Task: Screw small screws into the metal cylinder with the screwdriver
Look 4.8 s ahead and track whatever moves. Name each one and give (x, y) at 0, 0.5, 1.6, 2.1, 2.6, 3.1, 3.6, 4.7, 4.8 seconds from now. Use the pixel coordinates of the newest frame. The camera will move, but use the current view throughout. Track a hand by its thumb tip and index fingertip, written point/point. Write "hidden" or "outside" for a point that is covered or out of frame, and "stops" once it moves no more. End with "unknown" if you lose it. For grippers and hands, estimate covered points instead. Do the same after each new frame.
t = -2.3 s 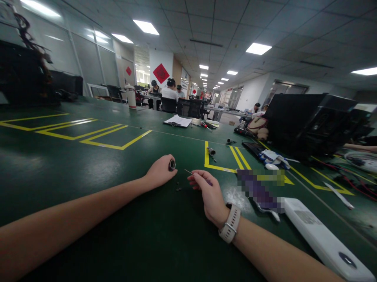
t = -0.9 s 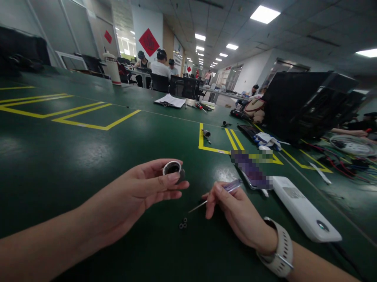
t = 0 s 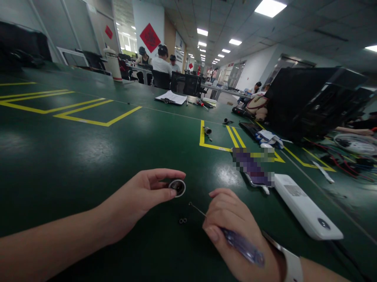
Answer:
small metal cylinder: (177, 188) (179, 194) (175, 186) (176, 187) (178, 189) (180, 195) (179, 197) (176, 195) (176, 188)
purple-handled screwdriver: (227, 233) (213, 245) (218, 205) (222, 229) (221, 246) (214, 239) (205, 247) (226, 231) (219, 214)
small dark screw: (185, 221) (185, 221) (185, 221) (188, 224) (186, 197) hidden hidden hidden hidden
left hand: (180, 193)/(185, 176) (183, 200)/(190, 182) (177, 190)/(181, 174) (179, 191)/(180, 177) (181, 193)/(185, 178) (184, 198)/(190, 186) (183, 195)/(192, 187) (181, 193)/(188, 184) (180, 191)/(186, 179)
right hand: (207, 230)/(205, 237) (195, 240)/(187, 235) (210, 194)/(207, 214) (207, 224)/(210, 246) (208, 244)/(199, 246) (199, 232)/(190, 233) (192, 237)/(187, 239) (208, 226)/(198, 236) (208, 212)/(203, 231)

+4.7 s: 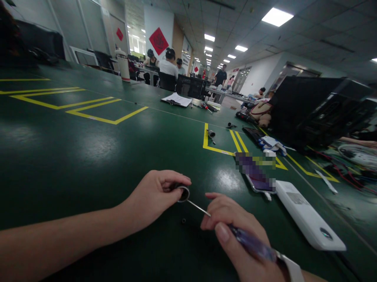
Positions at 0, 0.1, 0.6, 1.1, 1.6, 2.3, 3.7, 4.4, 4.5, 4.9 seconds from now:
small metal cylinder: (182, 193) (182, 187) (182, 184) (185, 185) (186, 187) (187, 188) (188, 198) (188, 198) (188, 198) (173, 167)
purple-handled screwdriver: (231, 230) (224, 214) (218, 212) (229, 235) (215, 222) (221, 251) (212, 250) (213, 251) (212, 250) (205, 236)
small dark screw: (183, 221) (183, 221) (183, 221) (183, 221) (177, 217) (188, 204) hidden hidden hidden hidden
left hand: (187, 192)/(194, 184) (186, 190)/(192, 179) (185, 190)/(186, 174) (187, 191)/(190, 175) (188, 192)/(192, 175) (189, 191)/(189, 178) (187, 196)/(191, 194) (187, 196)/(191, 196) (186, 197)/(191, 196) (176, 167)/(180, 161)
right hand: (214, 224)/(204, 233) (214, 211)/(208, 229) (210, 207)/(207, 225) (216, 232)/(207, 241) (202, 218)/(198, 238) (207, 244)/(201, 250) (197, 239)/(191, 241) (198, 237)/(191, 238) (199, 236)/(190, 237) (197, 244)/(189, 241)

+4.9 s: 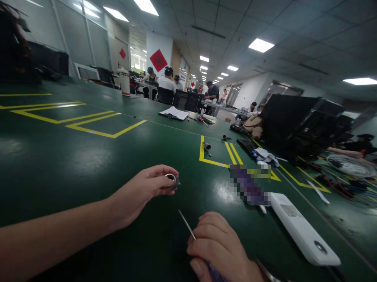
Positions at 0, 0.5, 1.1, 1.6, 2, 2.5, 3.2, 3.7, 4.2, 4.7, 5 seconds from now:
small metal cylinder: (172, 182) (169, 149) (168, 154) stops
purple-handled screwdriver: (203, 251) (197, 168) (192, 166) (188, 164) (185, 169) (186, 168) stops
left hand: (175, 183)/(179, 176) (172, 155)/(171, 149) (177, 159)/(169, 159) stops
right hand: (195, 260)/(187, 257) (186, 165)/(183, 169) (188, 161)/(186, 163) (186, 164)/(183, 167) (182, 167)/(178, 171) (183, 166)/(179, 169) (185, 164)/(183, 166) (184, 164)/(183, 167) (187, 163)/(185, 165) stops

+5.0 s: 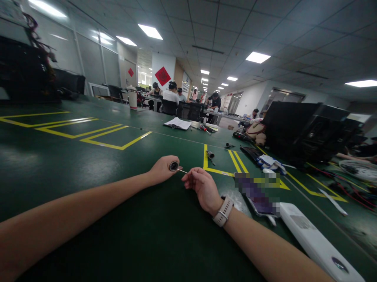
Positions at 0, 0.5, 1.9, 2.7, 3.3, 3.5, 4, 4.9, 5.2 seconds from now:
small metal cylinder: (173, 166) (172, 167) (175, 169) (177, 173) (176, 173) (176, 173) (176, 171) (174, 167) (173, 167)
left hand: (182, 168)/(175, 169) (183, 170)/(175, 170) (182, 172)/(177, 172) (181, 174)/(178, 176) (182, 174)/(178, 175) (182, 175)/(178, 176) (181, 173)/(178, 174) (181, 168)/(176, 170) (183, 169)/(176, 169)
right hand: (192, 173)/(190, 174) (193, 173)/(191, 175) (194, 174)/(193, 176) (198, 176)/(195, 179) (193, 177)/(191, 182) (197, 176)/(195, 182) (189, 176)/(185, 182) (191, 173)/(189, 177) (192, 173)/(190, 175)

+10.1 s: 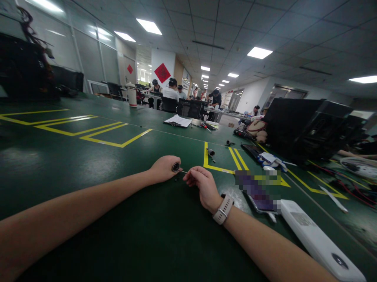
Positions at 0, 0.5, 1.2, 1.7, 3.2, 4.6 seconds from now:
right hand: (191, 171)/(188, 175) (190, 172)/(188, 176) (193, 171)/(191, 175) (195, 171)/(193, 174) (196, 170)/(194, 173) (200, 171)/(198, 176)

